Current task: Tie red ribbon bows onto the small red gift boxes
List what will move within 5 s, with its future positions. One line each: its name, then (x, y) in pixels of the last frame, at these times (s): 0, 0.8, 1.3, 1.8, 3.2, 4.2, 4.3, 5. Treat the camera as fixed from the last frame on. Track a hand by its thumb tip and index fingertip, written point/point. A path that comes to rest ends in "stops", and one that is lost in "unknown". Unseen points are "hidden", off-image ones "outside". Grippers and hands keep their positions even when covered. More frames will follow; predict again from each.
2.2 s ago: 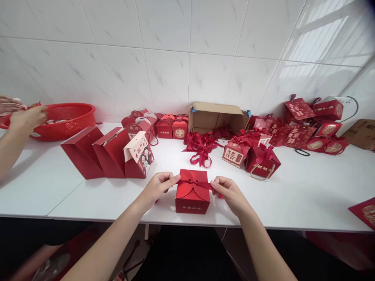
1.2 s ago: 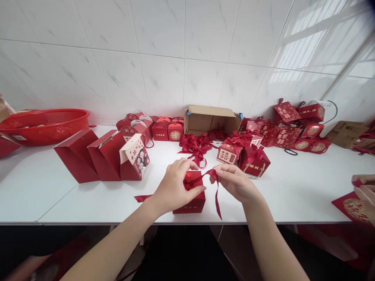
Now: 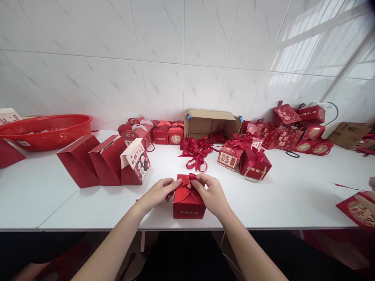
red satin ribbon: (189, 182) (195, 172) (189, 180) (189, 181) (190, 182) (189, 184) (189, 185) (186, 185)
left hand: (183, 180)/(175, 189) (210, 154)/(209, 158) (185, 181)/(183, 182) (188, 183)/(184, 182) (189, 181)/(185, 181) (183, 183)/(184, 185) (183, 184)/(184, 185) (178, 183)/(182, 183)
right hand: (191, 179)/(189, 184) (186, 182)/(186, 191) (191, 179)/(191, 186) (192, 180)/(195, 179) (192, 182)/(190, 191) (200, 184)/(197, 177) (200, 190)/(197, 179) (197, 181)/(184, 182)

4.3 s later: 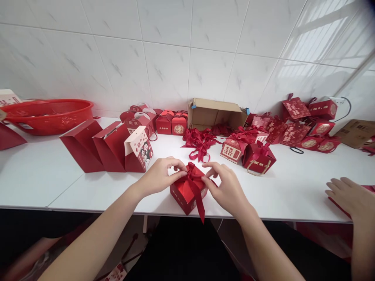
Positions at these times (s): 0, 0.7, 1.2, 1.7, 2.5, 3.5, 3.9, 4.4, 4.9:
red satin ribbon: (192, 174) (189, 174) (192, 178) (187, 182) (190, 177) (186, 178) (186, 179) (186, 178) (189, 181)
left hand: (186, 172)/(187, 174) (182, 171)/(185, 172) (187, 175)/(185, 179) (175, 171)/(175, 173) (193, 171)/(183, 176) (187, 168)/(184, 174) (178, 171)/(178, 177) (182, 172)/(181, 175) (194, 177)/(192, 177)
right hand: (203, 179)/(201, 169) (201, 170)/(187, 171) (204, 177)/(185, 182) (204, 180)/(183, 185) (197, 172)/(198, 170) (201, 173)/(204, 176) (202, 172)/(206, 179) (202, 172)/(208, 179) (204, 173)/(211, 180)

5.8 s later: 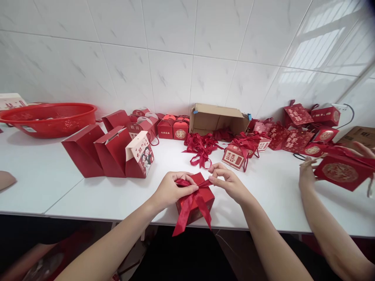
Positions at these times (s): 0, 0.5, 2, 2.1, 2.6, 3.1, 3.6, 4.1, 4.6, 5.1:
small square red gift box: (195, 200) (195, 200) (193, 203) (193, 203) (194, 201) (194, 199) (193, 200) (192, 199) (194, 190) (198, 188)
left hand: (199, 186)/(195, 189) (198, 182)/(192, 187) (192, 175)/(189, 188) (191, 173)/(187, 186) (187, 167)/(186, 182) (171, 170)/(181, 173) (173, 193)/(177, 184) (165, 197)/(172, 200) (162, 194)/(172, 189) (167, 201)/(176, 199)
right hand: (208, 177)/(214, 184) (209, 180)/(216, 188) (192, 191)/(196, 194) (192, 192)/(196, 195) (192, 190)/(194, 191) (227, 184)/(213, 175) (211, 212)/(206, 192) (219, 204)/(213, 209) (224, 194)/(212, 193) (226, 194)/(216, 187)

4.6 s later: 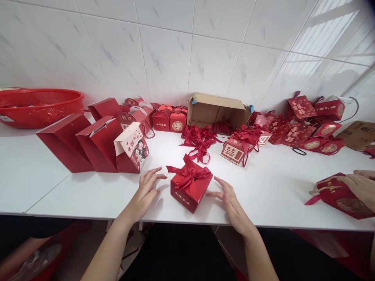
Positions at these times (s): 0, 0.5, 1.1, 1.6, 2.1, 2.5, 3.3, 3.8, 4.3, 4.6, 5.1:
small square red gift box: (191, 187) (195, 184) (193, 181) (200, 184) (195, 186) (193, 185) (192, 172) (192, 173) (196, 172) (189, 174) (191, 179)
left hand: (157, 190)/(167, 185) (162, 199)/(172, 197) (162, 191)/(171, 172) (160, 191)/(171, 183) (162, 192)/(173, 174) (162, 192)/(175, 174) (155, 190)/(165, 182) (164, 181)/(171, 174) (159, 180)/(166, 171) (172, 185)/(176, 171) (162, 182)/(169, 176)
right hand: (223, 192)/(210, 190) (225, 192)/(214, 183) (221, 195)/(208, 200) (229, 190)/(219, 196) (223, 194)/(211, 200) (221, 196)/(210, 205) (221, 194)/(214, 179) (216, 183)/(209, 175) (218, 183)/(215, 170) (215, 187)/(209, 172) (220, 184)/(208, 183)

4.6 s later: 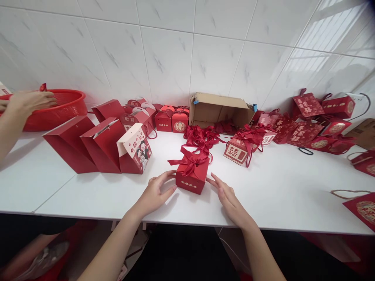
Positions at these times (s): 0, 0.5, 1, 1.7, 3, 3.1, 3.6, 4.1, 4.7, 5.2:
small square red gift box: (192, 175) (193, 180) (199, 176) (195, 176) (193, 177) (194, 177) (199, 179) (195, 179) (195, 178) (198, 188)
left hand: (175, 187)/(178, 172) (164, 184)/(171, 177) (162, 182)/(169, 168) (168, 186)/(178, 175) (177, 174)/(185, 160) (177, 172)/(186, 164) (155, 182)/(163, 175) (172, 180)/(180, 173) (171, 186)/(179, 174) (169, 183)/(176, 168)
right hand: (218, 188)/(212, 173) (223, 186)/(211, 184) (223, 186)/(215, 173) (222, 187)/(206, 190) (218, 195)/(203, 189) (219, 194)/(208, 181) (228, 188)/(222, 173) (223, 190)/(209, 188) (228, 188)/(215, 177) (230, 188)/(216, 205)

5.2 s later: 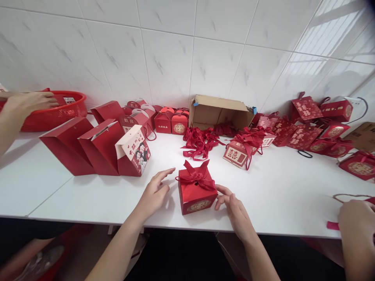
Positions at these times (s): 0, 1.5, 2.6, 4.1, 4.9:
small square red gift box: (197, 191) (192, 180) (178, 171) (181, 177) (197, 182)
red satin ribbon: (197, 177) (197, 177) (197, 177) (185, 165) (199, 171)
left hand: (168, 186)/(176, 171) (162, 182)/(170, 172) (150, 188)/(157, 176) (161, 187)/(155, 173) (147, 204)/(158, 195)
right hand: (230, 192)/(215, 209) (220, 195)/(210, 186) (236, 173)/(226, 192) (214, 141)/(200, 152) (253, 189)/(237, 186)

